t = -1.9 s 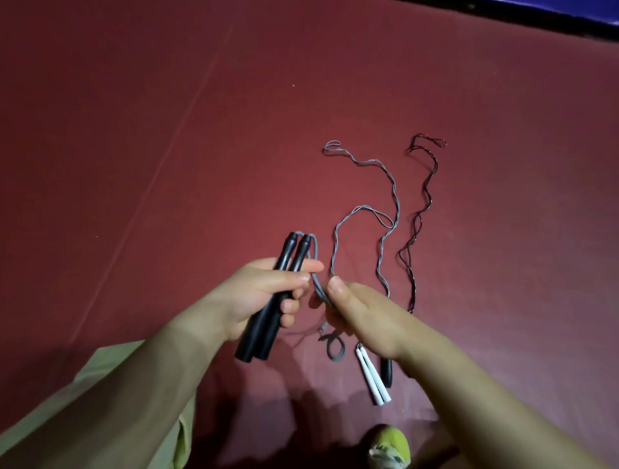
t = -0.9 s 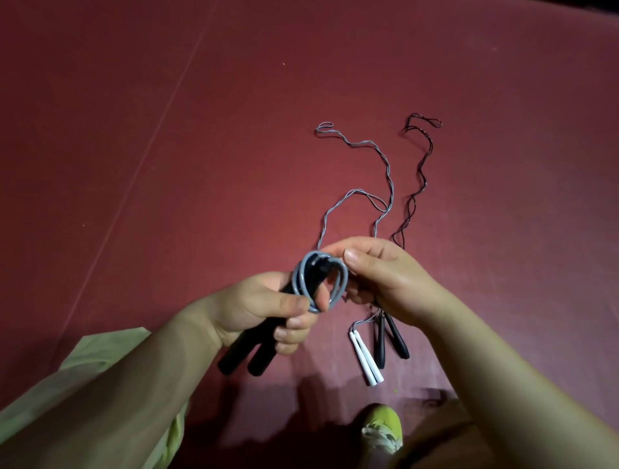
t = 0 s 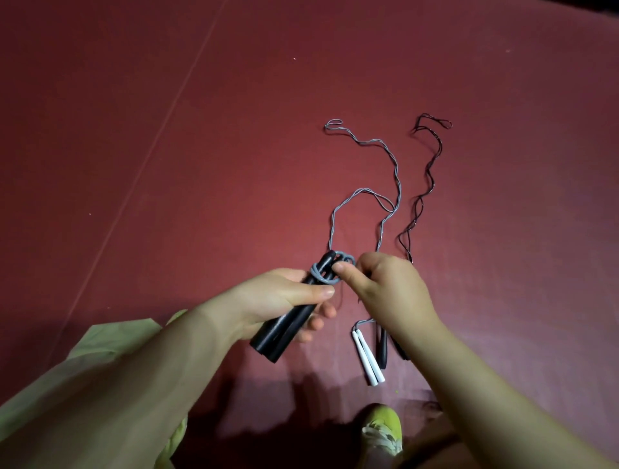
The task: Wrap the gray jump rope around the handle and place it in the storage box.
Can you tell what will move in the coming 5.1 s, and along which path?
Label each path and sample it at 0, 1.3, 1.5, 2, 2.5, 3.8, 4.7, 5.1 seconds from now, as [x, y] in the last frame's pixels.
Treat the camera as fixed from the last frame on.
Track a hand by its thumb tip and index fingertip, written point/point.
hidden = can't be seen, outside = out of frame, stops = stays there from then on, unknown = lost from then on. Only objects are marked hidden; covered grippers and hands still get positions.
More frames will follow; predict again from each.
gray jump rope with black handles: [319, 280] [350, 320] [349, 300] [328, 269] [326, 271] [328, 281] [334, 273] [314, 257]
left hand: [335, 292]/[336, 296] [356, 332]/[353, 346] [361, 309]/[354, 327] [338, 262]/[344, 285] [335, 271]/[336, 295] [332, 308]/[307, 298] [337, 294]/[341, 300] [320, 271]/[322, 278]
right hand: [334, 260]/[369, 288] [349, 293]/[363, 292] [347, 262]/[364, 277] [351, 249]/[346, 270] [338, 257]/[356, 284] [338, 264]/[343, 290] [341, 251]/[354, 286] [336, 263]/[343, 294]

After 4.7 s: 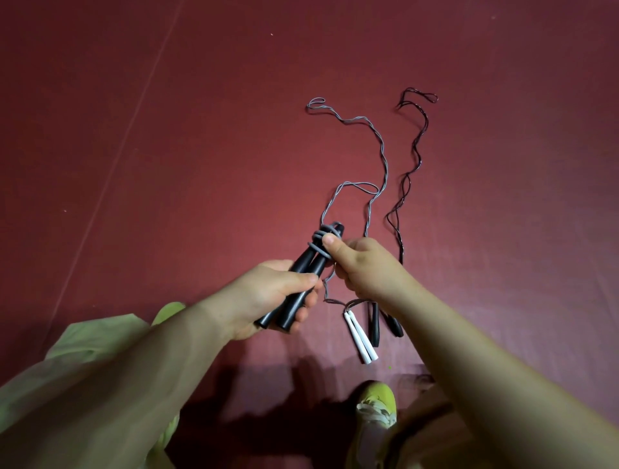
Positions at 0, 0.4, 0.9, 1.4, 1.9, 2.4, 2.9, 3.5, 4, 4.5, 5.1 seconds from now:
gray jump rope with black handles: [315, 256] [294, 241] [347, 323] [320, 243] [309, 256] [322, 265] [328, 247] [320, 258] [338, 253] [320, 252] [315, 254]
left hand: [319, 277]/[323, 283] [301, 255]/[304, 262] [333, 347]/[331, 348] [319, 272]/[328, 277] [301, 277]/[292, 283] [333, 304]/[311, 285] [322, 247]/[332, 294] [317, 273]/[292, 275] [319, 246]/[355, 300] [304, 243]/[323, 302] [308, 260]/[288, 276]
right hand: [322, 233]/[337, 268] [317, 246]/[327, 277] [329, 290]/[348, 294] [337, 217]/[312, 251] [316, 240]/[323, 284] [320, 245]/[338, 263] [331, 232]/[339, 257] [323, 228]/[324, 261] [340, 245]/[321, 243] [321, 229]/[314, 253] [320, 233]/[309, 271]

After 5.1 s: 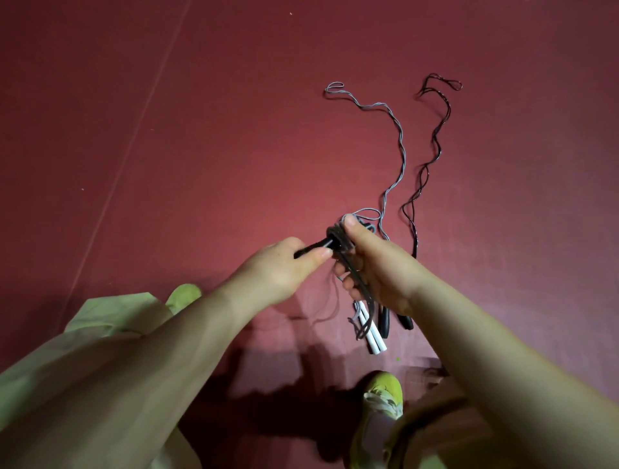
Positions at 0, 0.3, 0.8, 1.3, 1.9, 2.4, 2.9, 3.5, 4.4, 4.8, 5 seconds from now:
gray jump rope with black handles: [335, 241] [334, 249] [355, 246] [339, 239] [332, 249] [358, 225] [343, 228] [339, 232] [350, 217] [345, 228] [344, 240]
left hand: [326, 247]/[305, 263] [337, 265]/[310, 264] [337, 228]/[365, 294] [326, 233]/[331, 274] [331, 258]/[306, 257] [332, 226]/[362, 284] [332, 232]/[335, 270] [333, 256]/[306, 250] [321, 219]/[336, 275] [332, 237]/[319, 281] [330, 263]/[300, 275]
right hand: [343, 219]/[327, 258] [336, 228]/[338, 255] [356, 237]/[347, 247] [338, 227]/[332, 244] [329, 231]/[338, 270] [368, 217]/[348, 231] [352, 218]/[341, 248] [342, 220]/[334, 252] [353, 207]/[358, 239] [349, 225]/[342, 257] [344, 220]/[335, 257]

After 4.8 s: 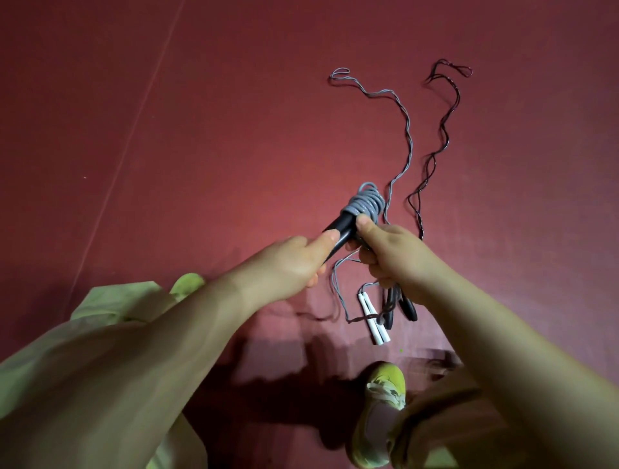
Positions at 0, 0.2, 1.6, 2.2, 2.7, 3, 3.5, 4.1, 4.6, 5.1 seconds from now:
gray jump rope with black handles: [352, 217] [351, 229] [346, 224] [355, 224] [422, 210] [396, 224] [387, 223] [386, 233] [383, 230] [365, 238]
left hand: [339, 226]/[325, 271] [337, 253]/[305, 265] [328, 221]/[348, 276] [346, 234]/[324, 252] [364, 205]/[414, 296] [357, 221]/[379, 286] [355, 219]/[371, 273] [378, 266]/[357, 265] [355, 229]/[378, 287] [348, 235]/[348, 285]
right hand: [356, 214]/[349, 247] [351, 209]/[342, 246] [358, 207]/[362, 251] [351, 204]/[344, 254] [428, 204]/[409, 225] [401, 213]/[386, 249] [399, 212]/[409, 264] [379, 218]/[385, 243] [380, 211]/[366, 245] [373, 226]/[368, 274]

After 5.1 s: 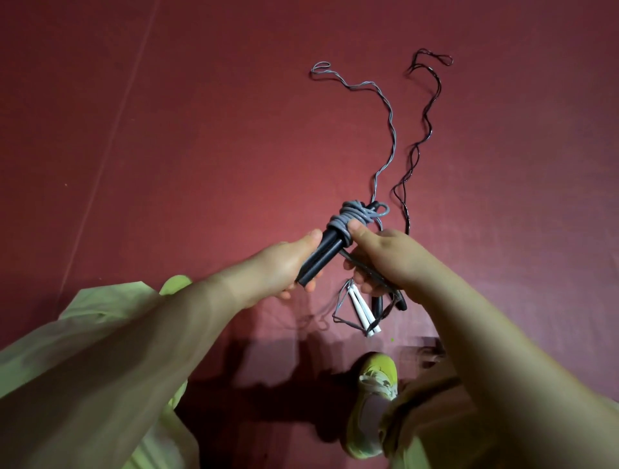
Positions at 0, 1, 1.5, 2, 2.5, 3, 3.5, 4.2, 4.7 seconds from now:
gray jump rope with black handles: [339, 229] [339, 214] [338, 208] [334, 211] [344, 226] [358, 214] [334, 223] [333, 217] [338, 223]
left hand: [322, 226]/[326, 277] [326, 215]/[336, 254] [313, 209]/[339, 275] [313, 210]/[330, 267] [343, 255]/[309, 255] [313, 208]/[364, 276] [314, 225]/[333, 272] [319, 218]/[314, 258] [340, 259]/[312, 255]
right hand: [346, 217]/[344, 264] [340, 218]/[347, 234] [344, 200]/[345, 237] [343, 206]/[362, 251] [332, 214]/[337, 252] [363, 212]/[344, 228] [340, 218]/[335, 252] [336, 214]/[331, 253] [334, 221]/[340, 254]

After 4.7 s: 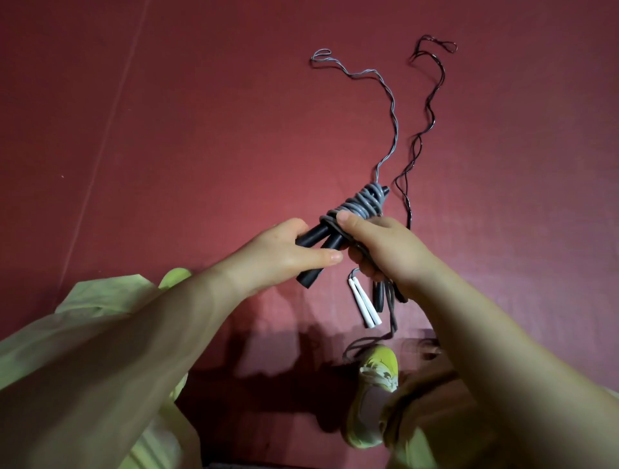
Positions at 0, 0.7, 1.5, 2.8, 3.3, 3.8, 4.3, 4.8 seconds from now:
gray jump rope with black handles: [340, 215] [339, 204] [353, 212] [337, 215] [333, 216] [347, 222] [346, 222] [337, 227]
left hand: [342, 251]/[313, 247] [312, 203]/[329, 255] [337, 230]/[321, 265] [345, 252]/[342, 267] [326, 253]/[321, 257] [333, 233]/[334, 262] [332, 249]/[322, 255] [331, 258]/[306, 245]
right hand: [336, 212]/[342, 246] [340, 198]/[349, 238] [336, 203]/[336, 253] [347, 205]/[349, 248] [336, 214]/[329, 255] [339, 210]/[337, 247] [335, 215]/[331, 249] [334, 207]/[350, 245]

